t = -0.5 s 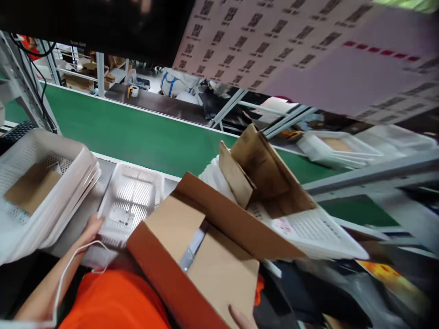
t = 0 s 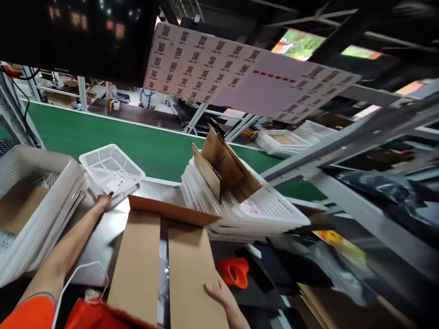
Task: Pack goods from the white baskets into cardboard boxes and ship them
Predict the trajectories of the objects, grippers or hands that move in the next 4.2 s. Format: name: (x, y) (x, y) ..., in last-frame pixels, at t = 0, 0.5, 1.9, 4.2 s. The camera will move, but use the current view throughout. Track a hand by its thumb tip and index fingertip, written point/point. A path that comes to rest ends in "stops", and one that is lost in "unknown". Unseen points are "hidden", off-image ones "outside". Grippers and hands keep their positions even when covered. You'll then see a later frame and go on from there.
brown cardboard box: (165, 270) (126, 255) (140, 259) (112, 276)
small white plastic basket: (117, 190) (112, 172) stops
yellow tape dispenser: (189, 273) (189, 273) (189, 273) (141, 276)
right hand: (202, 277)/(196, 261) (151, 190)/(148, 195) (161, 269)/(164, 248) (161, 288)/(144, 274)

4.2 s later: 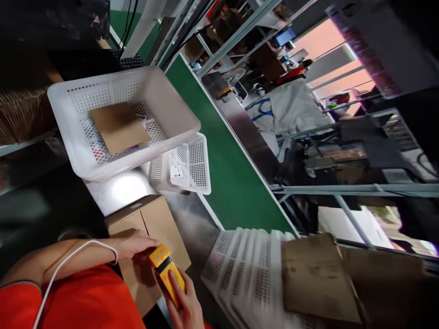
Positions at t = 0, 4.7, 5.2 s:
brown cardboard box: (146, 247) hidden (168, 257)
yellow tape dispenser: (167, 272) (186, 267) (155, 316)
right hand: (170, 292)/(168, 271) (187, 276)/(190, 262) outside/(160, 311)

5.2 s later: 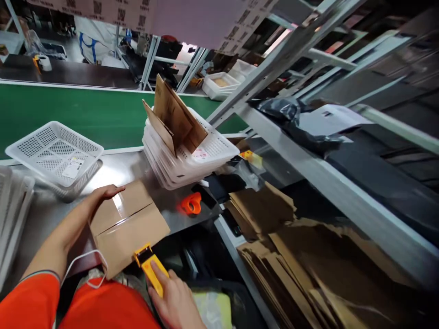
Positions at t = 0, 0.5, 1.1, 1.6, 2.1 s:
brown cardboard box: (128, 227) (141, 236) (137, 190) (138, 194) (123, 216)
yellow tape dispenser: (152, 270) (170, 284) (140, 197) (157, 234) (137, 222)
left hand: (125, 187)/(118, 195) (132, 193)/(126, 200) (125, 207)/(119, 177) (126, 204)/(116, 172) (104, 194)/(103, 184)
right hand: (153, 285)/(151, 261) (171, 302)/(173, 283) (141, 216)/(142, 193) (161, 254)/(156, 235) (139, 239)/(135, 218)

